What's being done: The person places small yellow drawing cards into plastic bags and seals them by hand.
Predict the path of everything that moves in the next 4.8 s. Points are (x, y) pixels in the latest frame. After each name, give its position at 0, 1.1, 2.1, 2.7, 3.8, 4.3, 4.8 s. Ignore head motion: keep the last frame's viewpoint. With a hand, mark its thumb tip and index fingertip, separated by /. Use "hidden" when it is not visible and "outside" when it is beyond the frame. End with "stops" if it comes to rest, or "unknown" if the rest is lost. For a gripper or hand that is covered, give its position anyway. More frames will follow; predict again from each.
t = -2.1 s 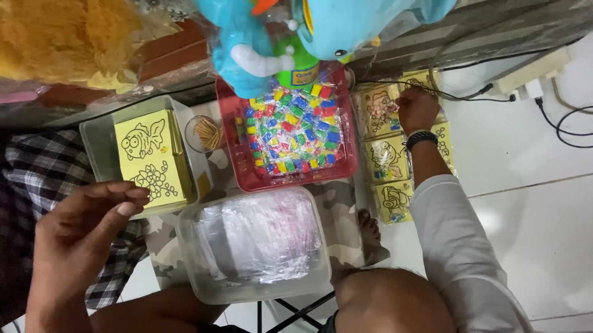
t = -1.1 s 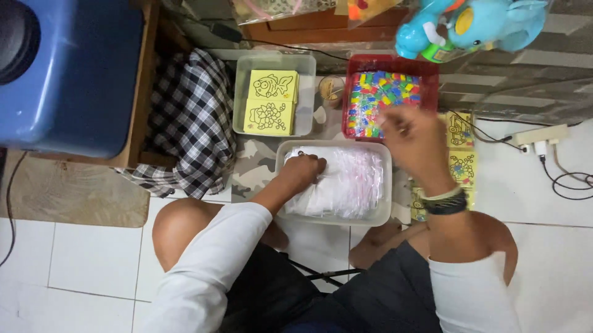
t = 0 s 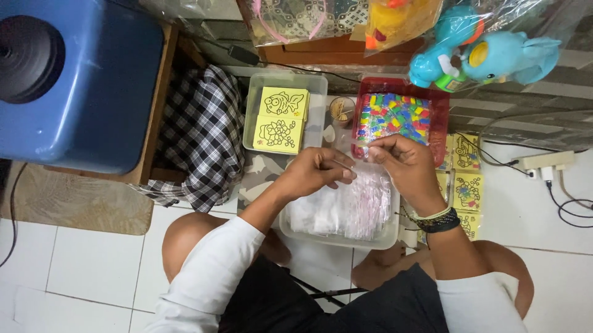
yellow card with grape drawing: (277, 134) (277, 134) hidden hidden (386, 119) (418, 104) (392, 119)
clear plastic bag: (357, 159) (349, 167) (256, 111) (253, 115) (315, 117) (357, 130) (359, 141)
left hand: (346, 175)/(352, 164) (340, 169)/(344, 163) (248, 103)/(249, 94) (247, 99)/(249, 92) (312, 121)/(313, 121) (359, 157)/(361, 148) (354, 153)/(353, 148)
right hand: (371, 150)/(370, 144) (355, 163)/(358, 157) (310, 126)/(311, 117) (310, 123)/(314, 122) (425, 123)/(430, 115) (456, 106)/(462, 115) (425, 119)/(433, 111)

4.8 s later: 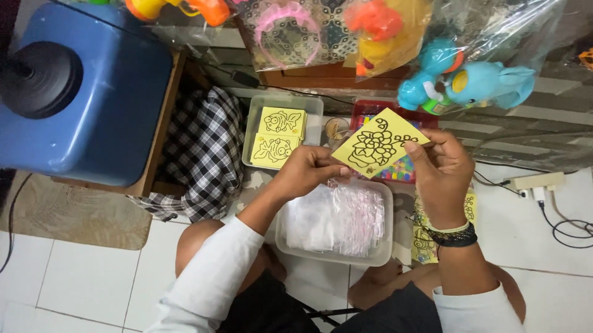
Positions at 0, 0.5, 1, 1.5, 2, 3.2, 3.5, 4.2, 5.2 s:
yellow card with grape drawing: (380, 143) (343, 168) (330, 182) (338, 183) (329, 155) (343, 160) (349, 163) (345, 161) (284, 120)
clear plastic bag: (350, 162) (345, 165) (338, 173) (344, 177) (332, 144) (348, 154) (355, 156) (349, 157) (285, 106)
strip of colored paints: hidden hidden hidden hidden hidden (396, 135) (397, 128) (375, 147) (294, 115)
left hand: (346, 173)/(346, 169) (343, 173)/(339, 173) (340, 172)/(339, 169) (348, 177)/(347, 172) (324, 158)/(325, 152) (334, 165)/(336, 157) (340, 168)/(342, 158) (340, 168)/(344, 158) (279, 124)/(278, 115)
right hand: (408, 143)/(415, 137) (371, 158)/(369, 154) (369, 162)/(378, 156) (360, 166)/(362, 162) (400, 147)/(397, 141) (411, 139)/(413, 134) (417, 132)/(418, 127) (379, 147)/(370, 133) (347, 123)/(351, 119)

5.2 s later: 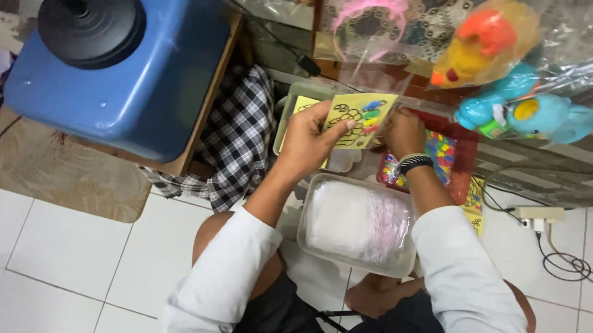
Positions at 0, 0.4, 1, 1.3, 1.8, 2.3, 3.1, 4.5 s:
yellow card with grape drawing: (358, 120) (359, 118) (360, 120) (370, 133) (399, 164) (409, 174) (423, 169) (402, 167)
clear plastic bag: (362, 105) (365, 103) (365, 105) (380, 121) (405, 160) (415, 171) (430, 164) (407, 159)
strip of colored paints: (371, 117) (372, 115) (373, 116) (383, 132) (411, 165) (415, 175) hidden hidden
wooden toothpick: hidden hidden (412, 130) (457, 143) (468, 160) hidden hidden hidden
left hand: (352, 124)/(350, 113) (350, 123)/(353, 114) (351, 123)/(352, 116) (360, 139)/(358, 121) (387, 167)/(396, 158) (401, 179)/(400, 175) (420, 177)/(426, 153) (397, 145)/(400, 142)
right hand: (385, 127)/(390, 123) (393, 128)/(392, 125) (406, 133)/(406, 127) (479, 145)/(489, 142) (481, 156)/(481, 158) (438, 159)/(438, 157) (447, 157)/(447, 158) (433, 152)/(425, 161)

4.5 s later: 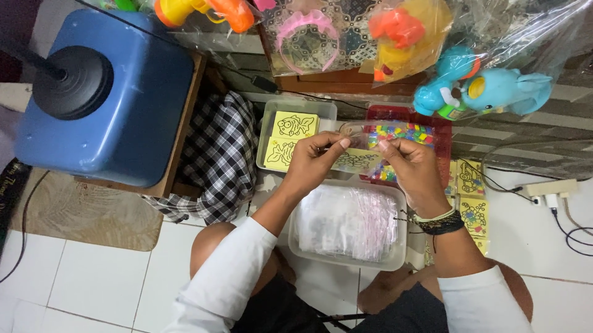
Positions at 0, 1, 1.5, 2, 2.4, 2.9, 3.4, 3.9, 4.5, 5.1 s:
yellow card with grape drawing: (357, 161) (358, 158) (356, 157) (357, 159) (355, 162) (358, 165) (370, 162) (496, 168) (469, 211) (469, 214)
clear plastic bag: (359, 153) (360, 154) (358, 153) (358, 157) (355, 162) (358, 165) (370, 162) (496, 168) (469, 211) (469, 214)
strip of colored paints: hidden hidden hidden hidden (354, 175) (362, 183) (381, 181) (522, 187) (480, 222) (476, 228)
left hand: (347, 142)/(350, 138) (354, 150)/(360, 133) (348, 151)/(356, 134) (345, 148)/(348, 142) (347, 152)/(346, 149) (340, 154)/(341, 149) (349, 153)/(347, 145) (349, 161)/(351, 152) (328, 159)/(330, 152) (327, 181)/(329, 176)
right hand: (382, 143)/(377, 153) (385, 146)/(412, 112) (381, 150)/(383, 137) (382, 152)/(381, 144) (378, 154)/(379, 150) (380, 154)/(384, 142) (392, 154)/(395, 145) (513, 169)/(518, 162) (481, 213)/(482, 209) (489, 200)/(488, 198)

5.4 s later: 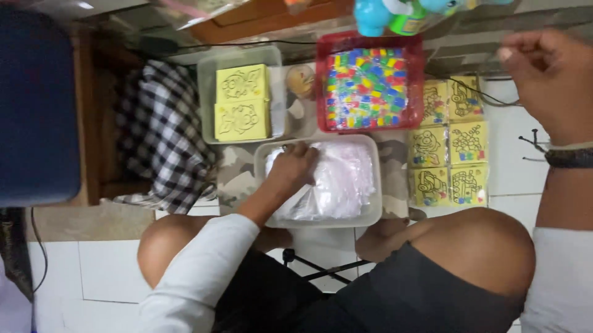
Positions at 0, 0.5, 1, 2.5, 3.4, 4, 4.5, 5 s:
yellow card with fish drawing: (241, 120) (241, 120) (241, 120) (241, 120) (241, 108) (325, 3) (317, 37) (285, 98)
clear plastic bag: hidden hidden (315, 165) (174, 77) (161, 78) (262, 100) (290, 113) (289, 103)
left hand: (309, 180)/(313, 152) (308, 165)/(307, 164) (306, 172)/(309, 151) (172, 97)/(167, 85) (156, 90)/(151, 79) (257, 108)/(259, 105) (290, 118)/(292, 107) (287, 122)/(285, 120)
right hand: (508, 56)/(512, 45) (351, 143)/(344, 134) (333, 159)/(331, 160) (252, 114)/(250, 98) (268, 101)/(268, 91) (345, 61)/outside (355, 60)/(394, 1) (326, 78)/(324, 66)

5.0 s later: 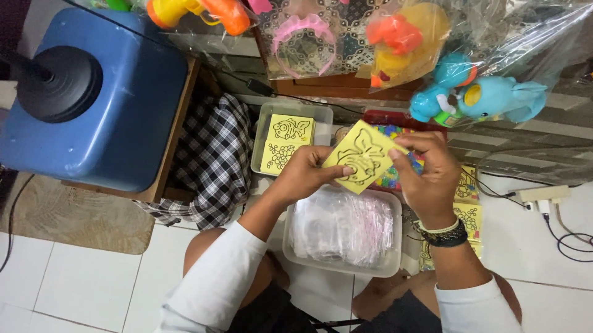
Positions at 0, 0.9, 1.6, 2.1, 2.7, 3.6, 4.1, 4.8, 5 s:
yellow card with fish drawing: (364, 156) (334, 159) (319, 152) (345, 160) (354, 162) (325, 134) (285, 124) (317, 140) (344, 152)
clear plastic bag: (357, 159) (340, 145) (329, 137) (351, 150) (360, 154) (327, 122) (292, 108) (329, 126) (352, 145)
strip of colored paints: hidden hidden (382, 162) (424, 127) (387, 135) (325, 134) (289, 124) (319, 139) hidden
left hand: (350, 173)/(345, 170) (327, 164)/(330, 157) (313, 155)/(315, 150) (338, 164)/(331, 165) (348, 170)/(343, 166) (327, 144)/(323, 132) (288, 133)/(285, 120) (311, 147)/(307, 146) (333, 160)/(332, 156)
right hand: (393, 149)/(396, 141) (402, 141)/(401, 137) (383, 160)/(380, 158) (435, 136)/(449, 132) (396, 139)/(402, 133) (394, 125)/(393, 122) (355, 136)/(360, 131) (423, 129)/(434, 123) (426, 131)/(442, 127)

